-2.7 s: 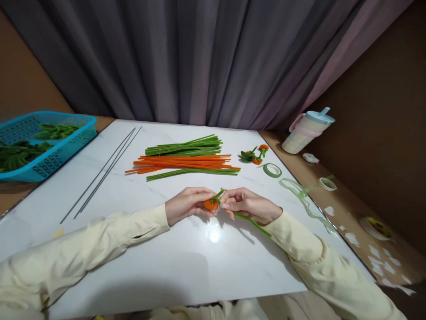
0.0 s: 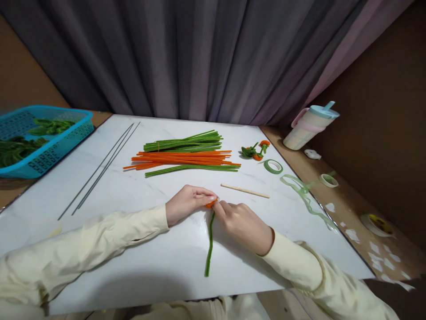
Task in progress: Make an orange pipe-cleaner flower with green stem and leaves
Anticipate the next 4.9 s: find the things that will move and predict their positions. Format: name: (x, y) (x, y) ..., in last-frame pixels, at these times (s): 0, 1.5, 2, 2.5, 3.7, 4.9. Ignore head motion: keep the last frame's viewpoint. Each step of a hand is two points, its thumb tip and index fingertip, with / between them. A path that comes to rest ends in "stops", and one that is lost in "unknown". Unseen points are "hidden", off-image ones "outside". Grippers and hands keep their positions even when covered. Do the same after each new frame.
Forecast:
orange pipe-cleaner flower with green stem: (212, 204) (210, 196) (207, 198) (209, 200) (217, 212) (212, 214)
left hand: (219, 199)/(219, 199) (210, 188)/(218, 193) (209, 190)/(217, 193) (215, 192)/(218, 194) (220, 208)/(227, 205) (222, 204)/(222, 207)

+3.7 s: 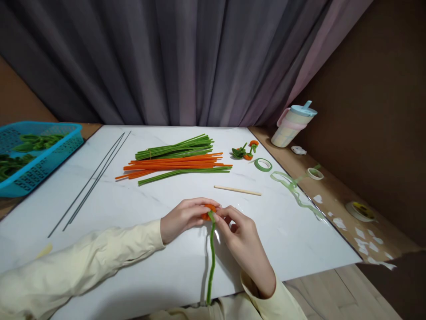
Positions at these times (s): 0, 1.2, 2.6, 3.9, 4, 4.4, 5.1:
orange pipe-cleaner flower with green stem: (210, 213) (205, 216) (197, 192) (198, 196) stops
wooden stick: (238, 190) (230, 189) (212, 195) hidden hidden hidden hidden
left hand: (213, 209)/(220, 206) (213, 205)/(214, 208) (200, 183)/(205, 188) (202, 186)/(198, 191) (202, 186)/(197, 192) (202, 186)/(198, 191) (204, 191)/(199, 192)
right hand: (217, 214)/(213, 221) (233, 192)/(231, 191) (211, 199)/(203, 203) (221, 204)/(200, 191) (220, 205)/(201, 194) (217, 206)/(205, 198) (217, 207)/(207, 202)

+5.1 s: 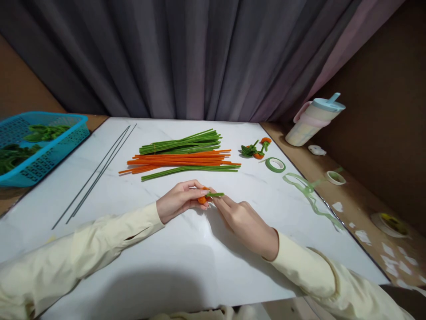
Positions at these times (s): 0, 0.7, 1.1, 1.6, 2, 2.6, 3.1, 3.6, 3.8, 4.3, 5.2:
wooden stick: hidden (225, 205) (227, 206) (224, 205) (223, 204) (234, 190) (227, 191) (227, 191) (228, 190) (228, 191) (229, 181)
left hand: (209, 192)/(204, 193) (211, 196)/(208, 196) (210, 195)/(209, 193) (210, 192)/(205, 195) (207, 188)/(205, 188) (209, 187)/(214, 193) (211, 193)/(209, 188) (211, 196)/(211, 192) (211, 193)/(209, 190) stops
right hand: (222, 209)/(212, 203) (220, 209)/(210, 195) (219, 207)/(206, 199) (221, 208)/(206, 197) (218, 204)/(210, 185) (221, 190)/(217, 186) (215, 193)/(211, 194) (214, 195)/(212, 195) (216, 192)/(214, 191) (218, 193)/(212, 193) (226, 182)/(221, 184)

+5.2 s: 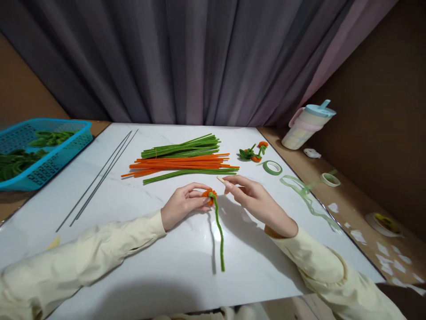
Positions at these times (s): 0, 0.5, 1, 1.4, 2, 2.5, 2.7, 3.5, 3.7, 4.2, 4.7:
orange pipe-cleaner flower with green stem: (210, 196) (211, 198) (210, 205) (211, 206) (210, 214) (208, 231) (205, 230) (203, 222) (199, 214) (196, 218) (197, 208)
wooden stick: (227, 183) (244, 218) (238, 217) (241, 211) (242, 216) (258, 235) (252, 221) (240, 221) (233, 208) (235, 214) (235, 206)
left hand: (212, 198)/(211, 190) (205, 203)/(216, 193) (202, 202)/(214, 203) (208, 206)/(215, 205) (207, 201)/(212, 214) (218, 222)/(211, 229) (214, 219)/(211, 227) (209, 215)/(203, 218) (205, 210)/(200, 214) (204, 213)/(196, 214) (203, 203)/(198, 206)
right hand: (225, 184)/(220, 186) (218, 203)/(218, 217) (215, 212)/(213, 219) (218, 213)/(218, 223) (218, 219)/(224, 234) (232, 241)/(222, 228) (230, 232)/(217, 221) (222, 219)/(226, 226) (218, 211)/(220, 216) (221, 220)/(222, 223) (223, 203)/(217, 198)

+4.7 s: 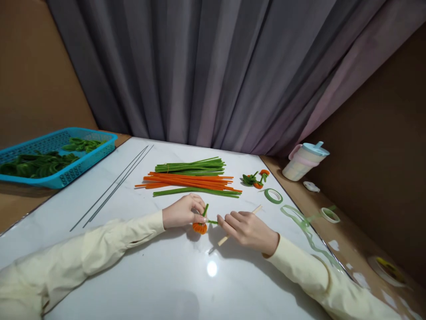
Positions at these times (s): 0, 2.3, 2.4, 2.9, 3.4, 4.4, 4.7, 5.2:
orange pipe-cleaner flower with green stem: (200, 226) (202, 206) (201, 203) (217, 165) (224, 168) (216, 213) (213, 229) (204, 232)
wooden stick: (236, 228) (242, 215) (241, 212) (276, 165) (271, 179) (255, 224) (246, 245) (231, 232)
left hand: (207, 222)/(202, 224) (208, 198)/(207, 202) (207, 195)/(206, 200) (231, 166)/(234, 162) (236, 174)/(235, 165) (215, 218)/(218, 209) (214, 231)/(220, 221) (206, 233)/(206, 227)
right hand: (226, 224)/(220, 219) (231, 209)/(227, 214) (232, 206)/(228, 212) (245, 166)/(248, 160) unknown

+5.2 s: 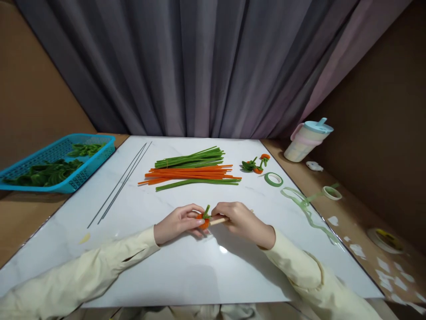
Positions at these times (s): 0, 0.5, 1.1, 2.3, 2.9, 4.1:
orange pipe-cleaner flower with green stem: (204, 220) (200, 216) (197, 212) (198, 213) (199, 213) (200, 217)
wooden stick: (230, 217) (225, 218) (221, 223) (223, 197) (224, 205) (227, 221)
left hand: (205, 221)/(206, 215) (204, 215)/(203, 212) (202, 213)/(202, 208) (202, 218)/(203, 212) (202, 216)/(197, 213) (201, 222)/(202, 220)
right hand: (225, 217)/(213, 220) (224, 218)/(216, 224) (215, 219)/(201, 215) (207, 210)/(204, 209) (208, 210)/(203, 214) (210, 218)/(202, 221)

